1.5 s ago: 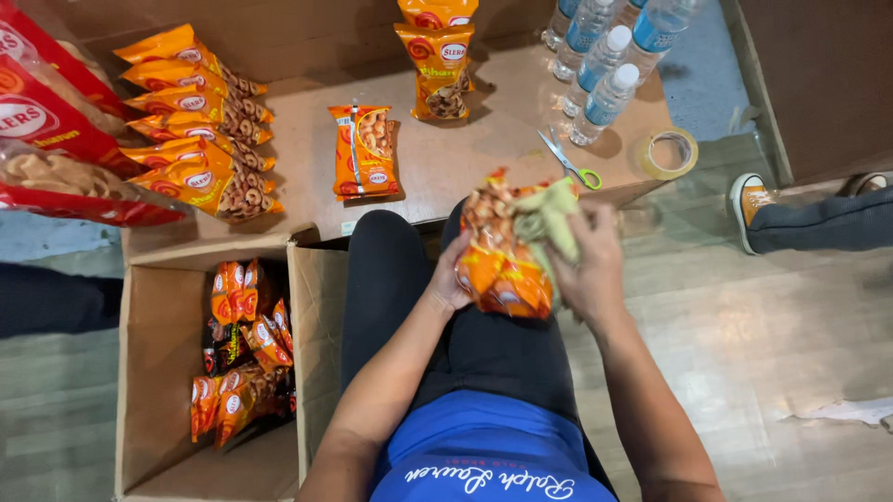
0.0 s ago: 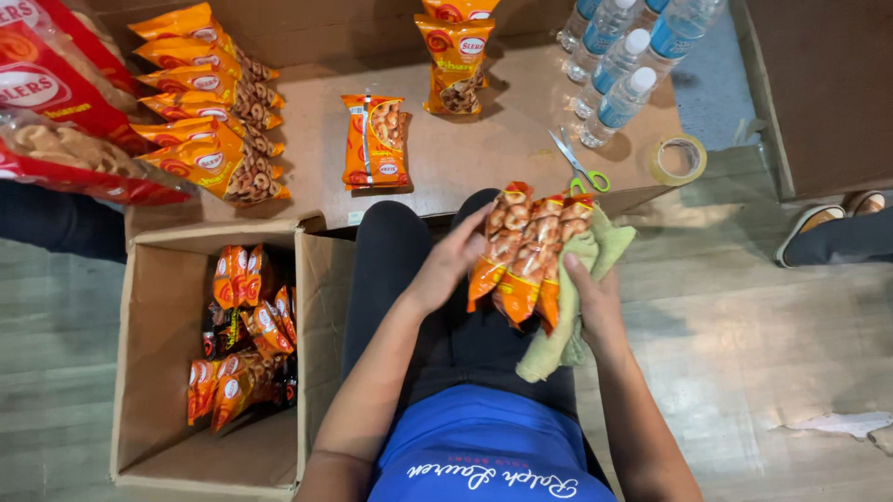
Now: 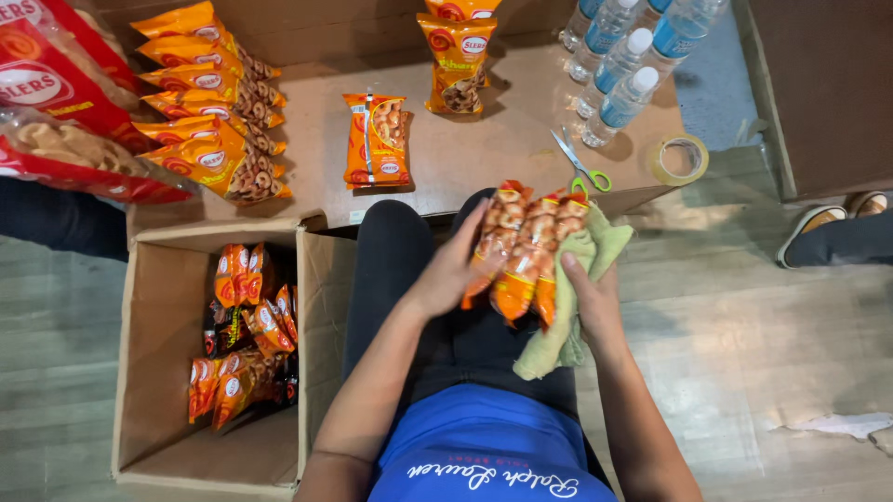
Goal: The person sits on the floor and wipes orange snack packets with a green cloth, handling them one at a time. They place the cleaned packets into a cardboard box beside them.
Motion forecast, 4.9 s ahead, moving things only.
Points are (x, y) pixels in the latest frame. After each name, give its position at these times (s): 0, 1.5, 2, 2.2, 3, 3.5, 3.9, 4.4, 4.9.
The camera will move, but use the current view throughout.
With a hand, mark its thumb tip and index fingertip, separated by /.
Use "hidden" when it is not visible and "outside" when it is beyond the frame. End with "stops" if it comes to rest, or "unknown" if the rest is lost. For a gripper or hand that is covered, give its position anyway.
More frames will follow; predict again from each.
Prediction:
bundle of orange snack packets: (526, 252) (493, 243) (520, 254) (508, 234) (498, 244) (499, 255) (506, 214) (500, 205) (500, 215)
green cloth: (576, 286) (539, 232) (575, 216) (557, 199) (558, 302) (552, 215) (584, 248) (542, 267) (587, 226)
left hand: (510, 264)/(495, 211) (510, 282)/(461, 202) (507, 285)/(488, 211) (538, 259)/(488, 201) (494, 264)/(492, 217) (481, 248)/(514, 247) (489, 217)/(521, 209) (489, 208)/(486, 196) (473, 215)/(516, 213)
right hand: (559, 252)/(584, 231) (535, 201)/(545, 182) (576, 201)/(588, 179) (554, 179)/(565, 163) (562, 277)/(562, 266) (546, 214)/(558, 192) (586, 247)/(600, 212) (532, 290)/(537, 260) (596, 252)/(599, 213)

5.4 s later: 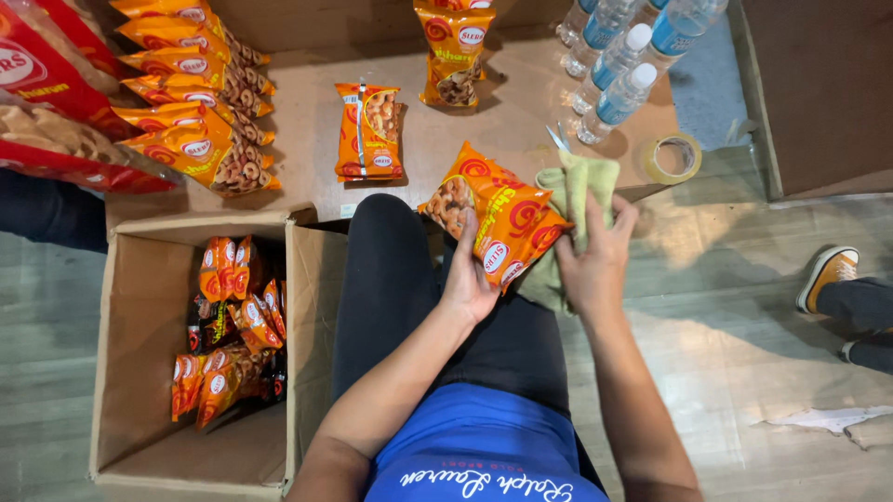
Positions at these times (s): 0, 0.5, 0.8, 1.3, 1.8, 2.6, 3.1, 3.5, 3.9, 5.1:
bundle of orange snack packets: (495, 213) (496, 220) (493, 221) (498, 219) (497, 219) (507, 268) (508, 294) (511, 287) (502, 295) (517, 304)
green cloth: (575, 216) (573, 241) (565, 254) (549, 279) (529, 316) (562, 286) (589, 265) (648, 264) (571, 247) (574, 261)
left hand: (471, 210)/(511, 215) (467, 229)/(513, 227) (466, 232)/(515, 228) (462, 227)/(517, 223) (455, 227)/(507, 224) (457, 254)/(499, 241) (466, 295)/(501, 265) (476, 330)/(516, 283) (477, 336)/(520, 244) (499, 333)/(526, 245)
right hand: (565, 243)/(582, 196) (557, 265)/(585, 238) (551, 274)/(583, 249) (538, 283)/(555, 274) (524, 323)/(527, 294) (567, 270)/(553, 252) (586, 269)/(583, 245) (631, 263)/(659, 235) (555, 284)/(569, 259) (557, 249)/(555, 229)

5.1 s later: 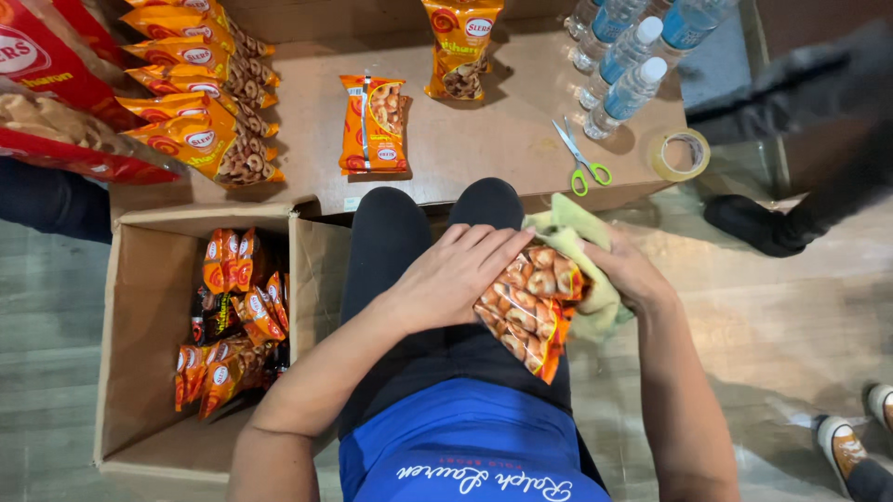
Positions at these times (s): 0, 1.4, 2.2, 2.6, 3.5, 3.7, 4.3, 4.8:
bundle of orange snack packets: (525, 300) (507, 269) (498, 248) (498, 249) (500, 248) (499, 249) (498, 248) (501, 255)
green cloth: (583, 258) (558, 244) (599, 241) (557, 231) (565, 271) (602, 252) (566, 266) (561, 229)
left hand: (506, 329)/(535, 240) (478, 307)/(506, 220) (490, 303)/(492, 208) (488, 300)/(494, 209) (486, 303)/(491, 213) (486, 305)/(489, 214) (486, 300)/(487, 213) (543, 268)/(527, 235)
right hand: (566, 245)/(564, 224) (547, 288)/(556, 260) (587, 278)/(614, 248) (551, 274)/(553, 241) (572, 300)/(544, 283) (624, 279)/(598, 244) (557, 284)/(546, 253) (567, 248)/(582, 206)

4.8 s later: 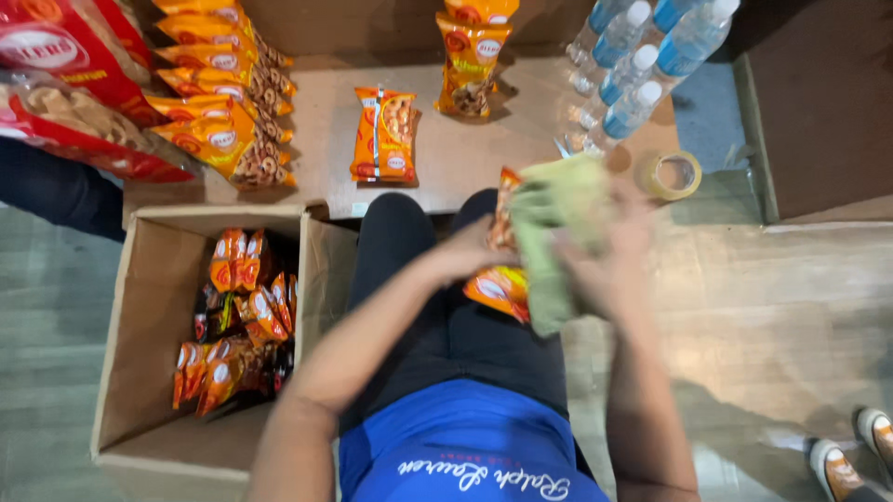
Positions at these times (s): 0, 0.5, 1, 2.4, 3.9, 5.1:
bundle of orange snack packets: (502, 258) (512, 242) (468, 216) (468, 213) (512, 249) (508, 252)
green cloth: (560, 234) (558, 221) (514, 197) (523, 243) (553, 197) (545, 230)
left hand: (543, 270)/(527, 241) (541, 251)/(519, 239) (506, 211)/(493, 216) (432, 210)/(481, 197) (487, 247)/(536, 255) (515, 294)/(501, 213)
right hand: (565, 253)/(579, 213) (536, 181)/(546, 187) (486, 206)/(516, 165) (525, 252)/(545, 221) (539, 183)/(551, 163) (545, 243)/(557, 209)

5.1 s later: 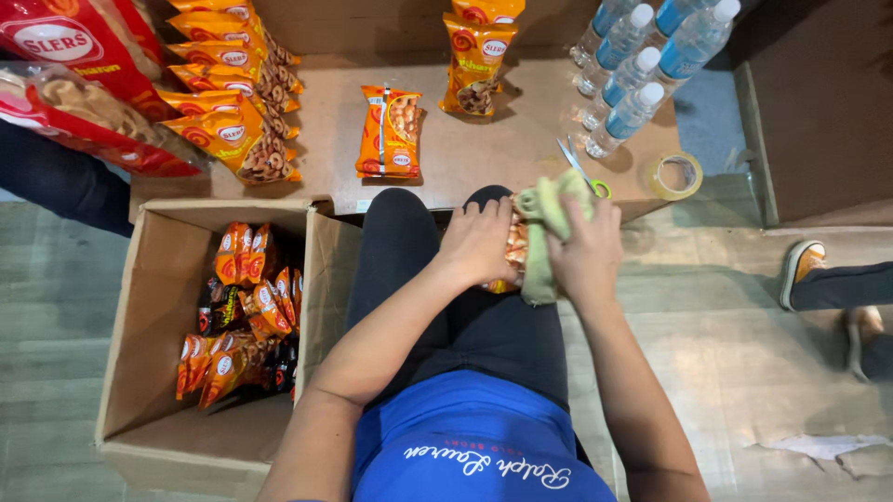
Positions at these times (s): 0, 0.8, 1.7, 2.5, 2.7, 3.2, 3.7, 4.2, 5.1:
bundle of orange snack packets: (513, 248) (533, 275) (534, 283) (537, 250) (525, 253) (485, 244) (541, 221) (534, 238) (532, 237)
green cloth: (550, 226) (611, 266) (587, 258) (619, 281) (576, 262) (537, 246) (558, 293) (593, 272) (616, 245)
left hand: (519, 289)/(507, 209) (529, 287)/(544, 256) (528, 290)/(549, 266) (519, 308)/(522, 214) (521, 302)/(520, 219) (475, 308)/(458, 213) (527, 260)/(480, 144) (535, 292)/(495, 183) (542, 280)/(507, 188)
right hand: (550, 240)/(563, 205) (587, 241)/(584, 223) (560, 238)/(556, 235) (620, 258)/(637, 238) (576, 253)/(602, 225) (535, 233)/(543, 209) (577, 231)/(577, 210) (597, 249)/(606, 227) (640, 249)/(651, 228)

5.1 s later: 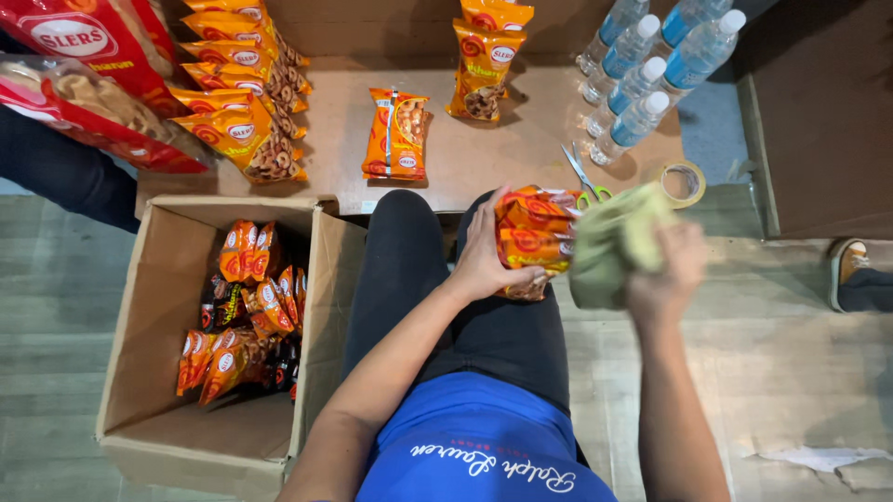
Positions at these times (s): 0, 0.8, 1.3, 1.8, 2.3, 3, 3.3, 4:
bundle of orange snack packets: (534, 237) (557, 228) (540, 267) (556, 252) (530, 246) (526, 229) (515, 252) (516, 230)
green cloth: (617, 247) (538, 295) (557, 231) (595, 234) (589, 272) (628, 256) (521, 196) (557, 215)
left hand: (544, 280)/(510, 188) (537, 300)/(522, 202) (545, 312)/(534, 225) (549, 310)/(522, 222) (547, 254)/(524, 210) (555, 265)/(492, 198) (547, 260)/(492, 200) (543, 247)/(491, 202)
right hand: (640, 251)/(652, 230) (563, 319)/(536, 288) (540, 223)/(550, 199) (556, 214)/(548, 212) (611, 234)/(595, 233) (632, 230)/(638, 215) (501, 220)/(524, 167) (555, 218)/(579, 195)

